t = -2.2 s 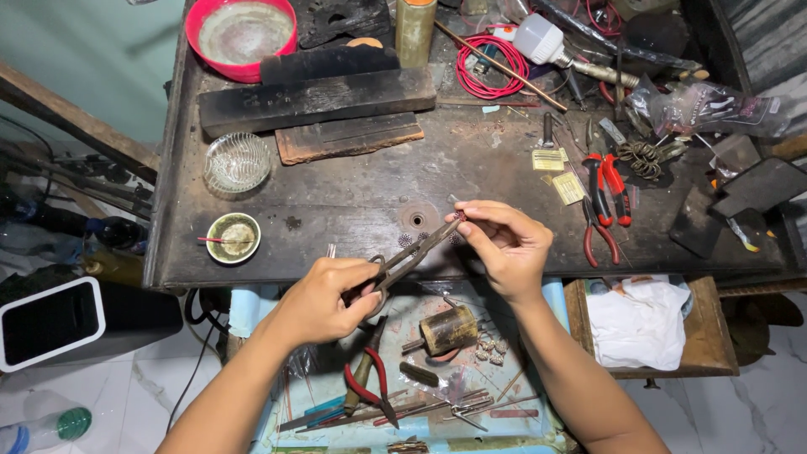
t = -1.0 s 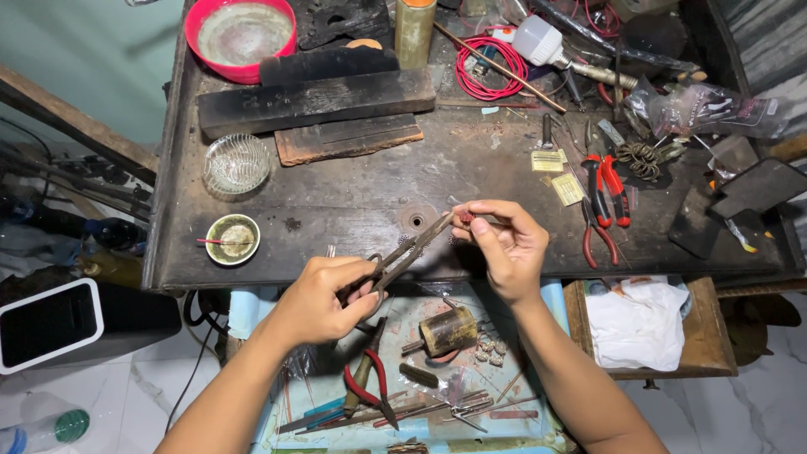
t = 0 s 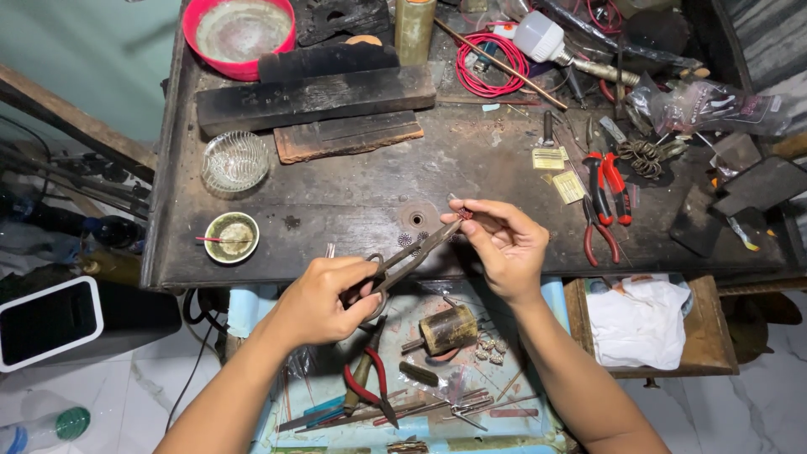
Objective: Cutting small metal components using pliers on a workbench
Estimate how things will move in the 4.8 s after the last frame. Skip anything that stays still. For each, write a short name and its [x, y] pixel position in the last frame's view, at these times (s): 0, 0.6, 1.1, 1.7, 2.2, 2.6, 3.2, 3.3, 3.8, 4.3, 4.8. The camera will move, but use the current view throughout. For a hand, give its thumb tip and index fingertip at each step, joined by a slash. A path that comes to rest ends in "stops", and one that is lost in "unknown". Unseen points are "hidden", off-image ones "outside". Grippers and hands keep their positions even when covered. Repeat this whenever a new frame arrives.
right hand: [462, 224]/[466, 204] [460, 224]/[465, 205] [460, 225]/[463, 206] [461, 224]/[464, 206] [459, 225]/[464, 208] [459, 225]/[464, 207] [468, 222]/[473, 208] [468, 223]/[473, 207] [479, 219]/[474, 205] [471, 219]/[470, 203] [469, 223]/[472, 207]

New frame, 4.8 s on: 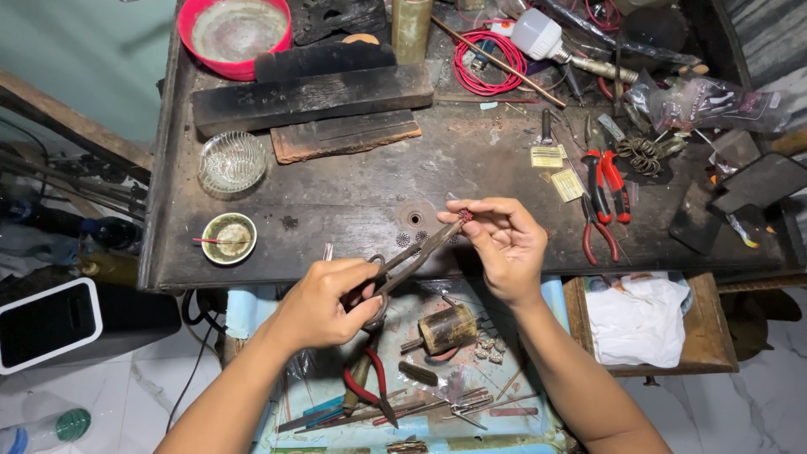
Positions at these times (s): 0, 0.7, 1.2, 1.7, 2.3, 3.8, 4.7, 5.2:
left hand: [381, 299]/[373, 294] [378, 299]/[387, 280] [377, 300]/[385, 282] [375, 300]/[385, 283] [381, 299]/[391, 287] [383, 298]/[394, 291] [380, 298]/[384, 288] [374, 298]/[381, 285]

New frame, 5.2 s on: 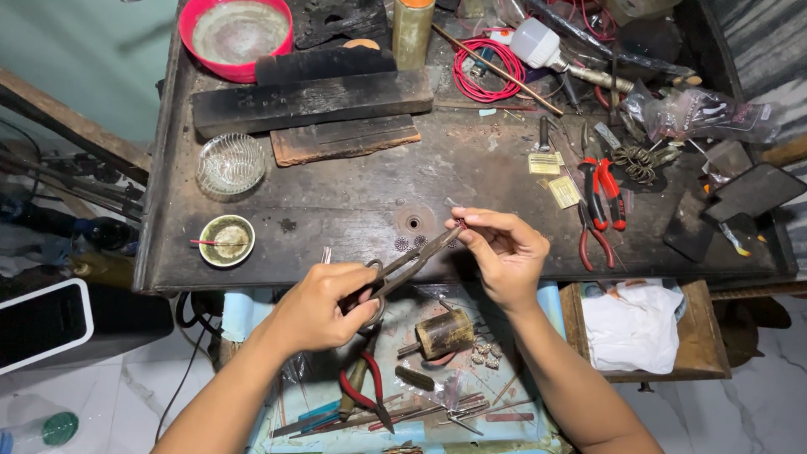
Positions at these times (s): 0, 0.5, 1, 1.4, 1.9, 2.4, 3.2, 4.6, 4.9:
rusty metal shears: [407, 265] [408, 265] [403, 260] [405, 264] [405, 264] [405, 264] [399, 260] [378, 243] [351, 219]
small reddish copper ornament: [460, 223] [461, 224] [463, 224] [464, 222] [461, 223] [459, 224] [464, 220] [468, 208] hidden
left hand: [372, 303]/[379, 289] [374, 302]/[385, 293] [373, 299]/[380, 292] [373, 301]/[380, 289] [371, 300]/[380, 284] [369, 302]/[378, 289] [379, 301]/[390, 291] [370, 278]/[369, 275] [352, 255]/[353, 250]
right hand: [458, 231]/[467, 220] [458, 231]/[466, 221] [465, 227]/[468, 213] [462, 229]/[466, 212] [458, 231]/[463, 214] [456, 232]/[462, 217] [470, 225]/[473, 208] [472, 212]/[472, 198] [438, 230]/[441, 220]

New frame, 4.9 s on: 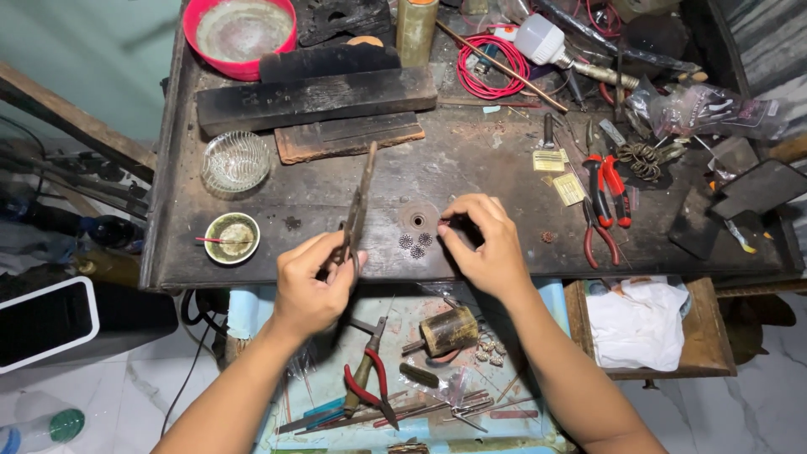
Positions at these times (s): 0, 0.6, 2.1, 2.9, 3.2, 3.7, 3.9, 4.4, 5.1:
rusty metal shears: [356, 217] [347, 212] [412, 257] [414, 259] [414, 259] [376, 233] [377, 234] [392, 244] [410, 258]
small dark filigree ornament: [406, 241] [406, 241] [469, 218] [472, 220] [471, 219] [450, 227] [441, 252] [442, 255] [443, 260]
small dark filigree ornament: [417, 251] [417, 251] [417, 251] [417, 251] [417, 251] [417, 251] [417, 251] [440, 233] [478, 216]
left hand: [356, 252]/[358, 247] [351, 243]/[350, 238] [387, 292]/[386, 280] [387, 295]/[384, 283] [385, 295]/[384, 284] [369, 268]/[367, 269] [369, 268]/[363, 272] [377, 278]/[374, 276] [386, 293]/[382, 284]
right hand: [443, 227]/[446, 217] [405, 255]/[408, 233] [477, 223]/[472, 203] [473, 230]/[480, 209] [471, 229]/[480, 210] [451, 234]/[452, 218] [443, 262]/[444, 244] [453, 234]/[442, 215] [477, 224]/[482, 207]

